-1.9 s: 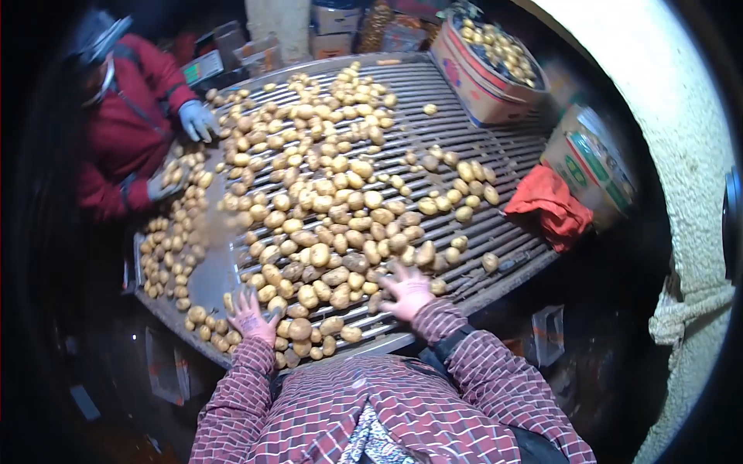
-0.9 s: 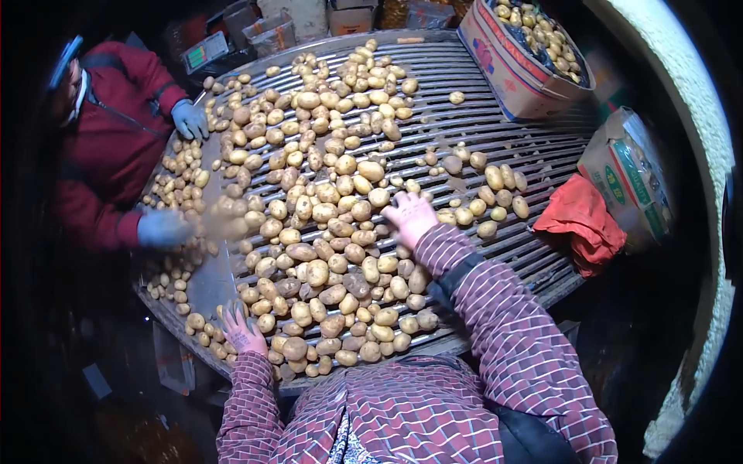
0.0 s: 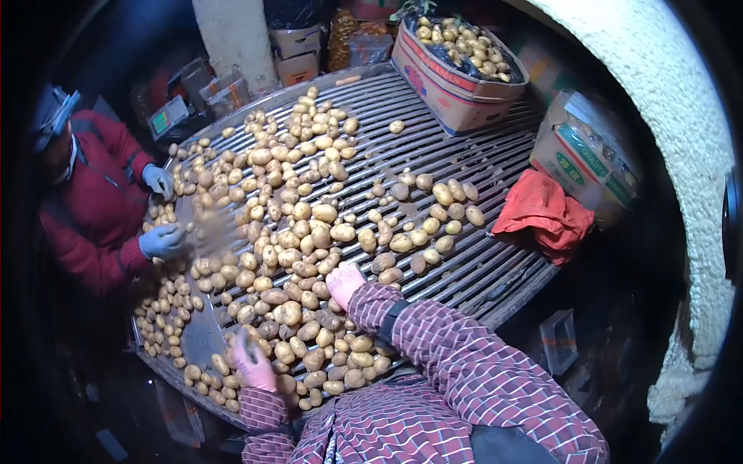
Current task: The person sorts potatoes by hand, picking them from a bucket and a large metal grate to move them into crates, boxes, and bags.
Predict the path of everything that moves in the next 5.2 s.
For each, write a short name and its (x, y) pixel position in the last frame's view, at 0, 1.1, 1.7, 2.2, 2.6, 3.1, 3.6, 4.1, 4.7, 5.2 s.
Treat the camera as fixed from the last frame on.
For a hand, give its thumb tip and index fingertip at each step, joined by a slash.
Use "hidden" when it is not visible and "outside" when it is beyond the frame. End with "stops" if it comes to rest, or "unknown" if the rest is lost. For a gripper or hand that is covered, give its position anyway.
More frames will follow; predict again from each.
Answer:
handful of yellow potatoes: (255, 346) (327, 330) (302, 330) (251, 326) hidden hidden hidden hidden hidden (222, 290)
left hand: (259, 347)/(248, 332) (319, 314)/(333, 308) (298, 313)/(290, 295) (259, 328)/(238, 313) (259, 329)/(237, 315) (259, 324)/(240, 315) (259, 325)/(240, 314) (258, 324)/(239, 313) (265, 328)/(246, 316) (231, 293)/(216, 279)
right hand: (336, 288)/(334, 284) (395, 200)/(392, 186) (465, 189)/(473, 180) (437, 206)/(443, 192) (386, 221)/(387, 199) (330, 122)/(345, 111) (263, 182)/(264, 160) (318, 232)/(310, 219) (255, 202)/(250, 190) (243, 227)/(233, 205)

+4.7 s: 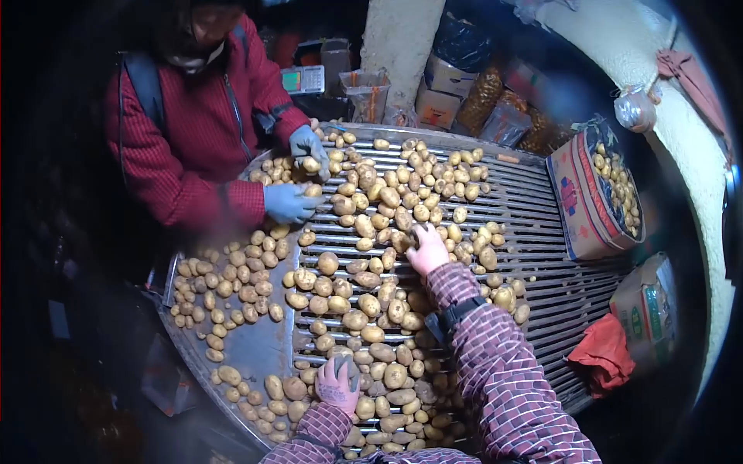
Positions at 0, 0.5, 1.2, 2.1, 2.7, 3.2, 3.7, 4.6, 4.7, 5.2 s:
handful of yellow potatoes: hidden (338, 331) (373, 276) (279, 408) (237, 436) (199, 463) hidden hidden hidden hidden
handful of brown potatoes: hidden hidden (390, 278) (361, 339) (332, 375) hidden hidden hidden hidden hidden
left hand: (358, 379)/(346, 362) (349, 338)/(335, 315) (380, 294)/(383, 270) (286, 411)/(284, 389) (235, 434)/(237, 421) outside/(189, 453) (167, 356)/(158, 347) (308, 357)/(296, 336) (242, 373)/(233, 358) (220, 403)/(197, 386)
right hand: (406, 250)/(406, 233) (376, 266)/(374, 235) (387, 295)/(384, 265) (379, 356)/(379, 334) (340, 363)/(313, 354) (182, 374)/(182, 374) (467, 384)/(480, 370) (465, 410)/(492, 386) stops

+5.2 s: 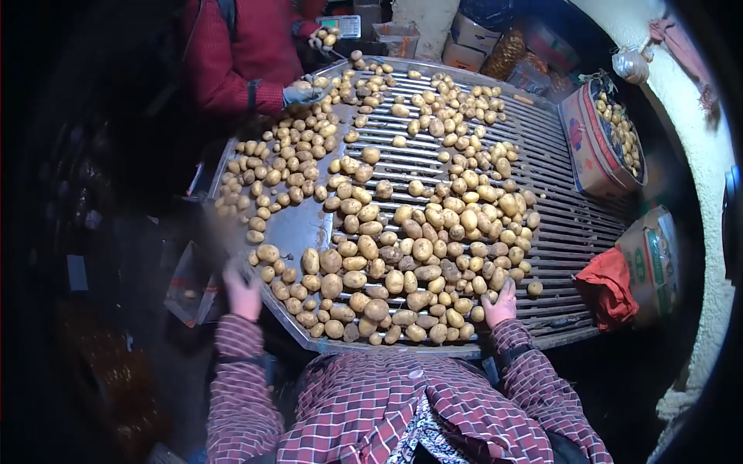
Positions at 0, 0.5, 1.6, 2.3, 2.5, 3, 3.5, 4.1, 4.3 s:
handful of small potatoes: hidden hidden hidden hidden hidden (321, 270) (322, 272) (353, 302) (354, 300)
left hand: (255, 278)/(234, 261) (337, 302)/(331, 263) (397, 277)/(396, 262) (377, 310)/(386, 288) (380, 284)/(391, 265) (328, 280)/(324, 260) (342, 293)/(336, 278) (372, 332)/(366, 312) (372, 332)/(368, 306)
right hand: (483, 300)/(507, 278) (471, 308)/(500, 280) (439, 202)/(442, 174) (439, 289)/(425, 271) (427, 257)/(409, 247) (424, 270)/(407, 257) (497, 278)/(497, 256) (496, 319)/(499, 304) (504, 304)/(508, 293)

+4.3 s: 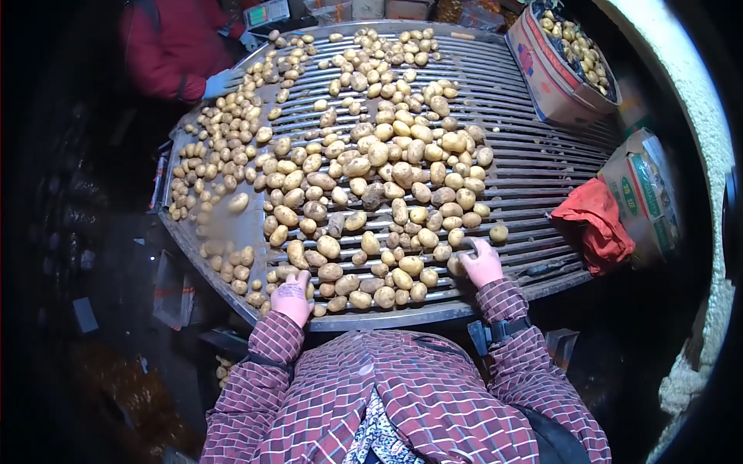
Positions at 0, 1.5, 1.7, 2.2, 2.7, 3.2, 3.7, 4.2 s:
handful of small potatoes: (288, 274) (144, 302) (158, 293) hidden hidden hidden hidden hidden
few small potatoes: hidden hidden hidden hidden hidden (342, 277) (323, 285) (146, 294)
left hand: (312, 303)/(304, 277) (135, 305)/(144, 292) (145, 292)/(156, 286) (347, 281)/(350, 255) (364, 283)/(363, 257) (341, 280)/(339, 254) (316, 275)/(331, 259) (140, 300)/(145, 295)
right hand: (455, 256)/(460, 243) (205, 284)/(200, 250) (324, 245)/(332, 220) (437, 296)/(441, 286) (393, 254)/(388, 237) (408, 254)/(400, 239) (319, 279)/(304, 257) (289, 280)/(277, 247)

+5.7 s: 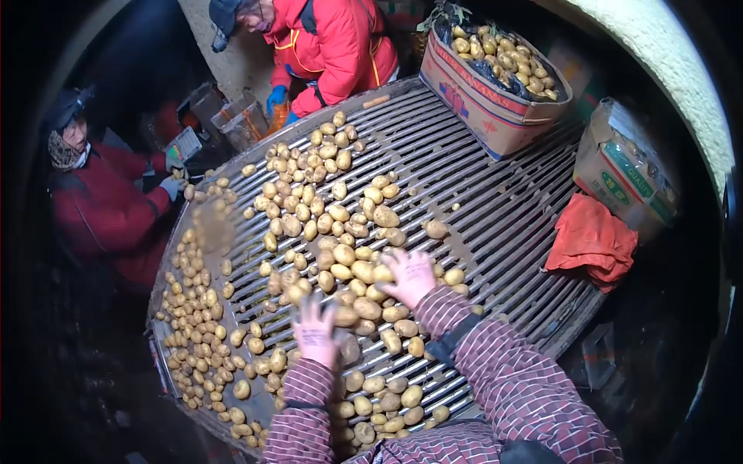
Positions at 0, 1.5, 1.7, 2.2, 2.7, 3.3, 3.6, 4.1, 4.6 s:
large oval yellow potato: hidden (325, 355) (345, 384) (358, 398) (344, 425) outside outside outside hidden
large oblong yellow potato: hidden (412, 328) (403, 354) (448, 383) (368, 430) outside outside outside hidden
long tan potato: hidden (390, 334) (384, 362) hidden hidden hidden hidden hidden hidden
dark blemished potatoes: hidden hidden hidden hidden (421, 389) (361, 376) (346, 398) hidden hidden
left hand: (342, 336)/(332, 307) (299, 349)/(325, 335) (312, 379)/(344, 361) (343, 394)/(359, 387) (333, 425)/(353, 405) outside outside outside (358, 456)/(345, 440)
right hand: (379, 289)/(384, 258) (421, 318)/(391, 314) (412, 347)/(385, 343) (456, 373)/(435, 371) (418, 400)/(420, 377) (363, 388)/(358, 360) (348, 405)/(333, 396) outside (441, 407)/(436, 391)

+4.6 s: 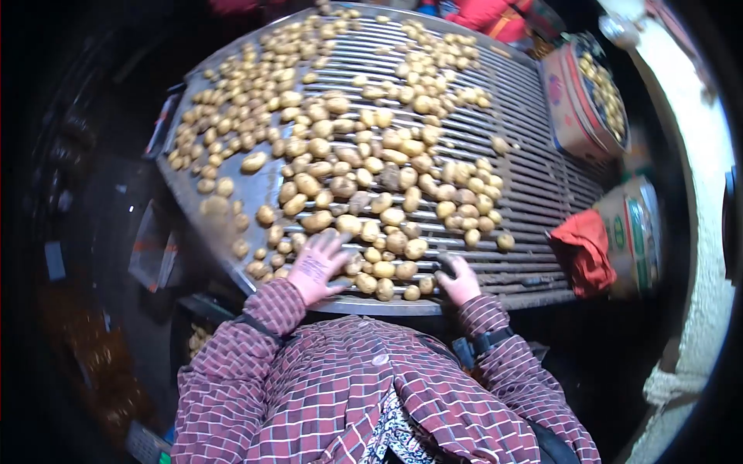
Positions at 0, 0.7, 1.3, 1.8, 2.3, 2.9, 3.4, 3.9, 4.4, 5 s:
handful of large yellow potatoes: hidden (429, 251) (438, 237) (393, 201) (381, 203) (193, 364) hidden hidden hidden hidden
left hand: (338, 283)/(343, 252) (343, 267)/(351, 253) (372, 242)/(376, 218) (391, 212)/(377, 195) (368, 200)/(366, 188) (180, 373)/(186, 354) (193, 384)/(200, 378) (273, 254)/(261, 219) (306, 212)/(293, 176) (219, 213)/(208, 193)
right hand: (438, 277)/(441, 258) (425, 267)/(424, 255) (433, 245)/(435, 227) (396, 206)/(402, 190) (396, 188)/(386, 183) (177, 343)/(180, 345) (236, 311)/(235, 307) (373, 291)/(366, 270) (401, 257)/(401, 244) (300, 189)/(294, 169)

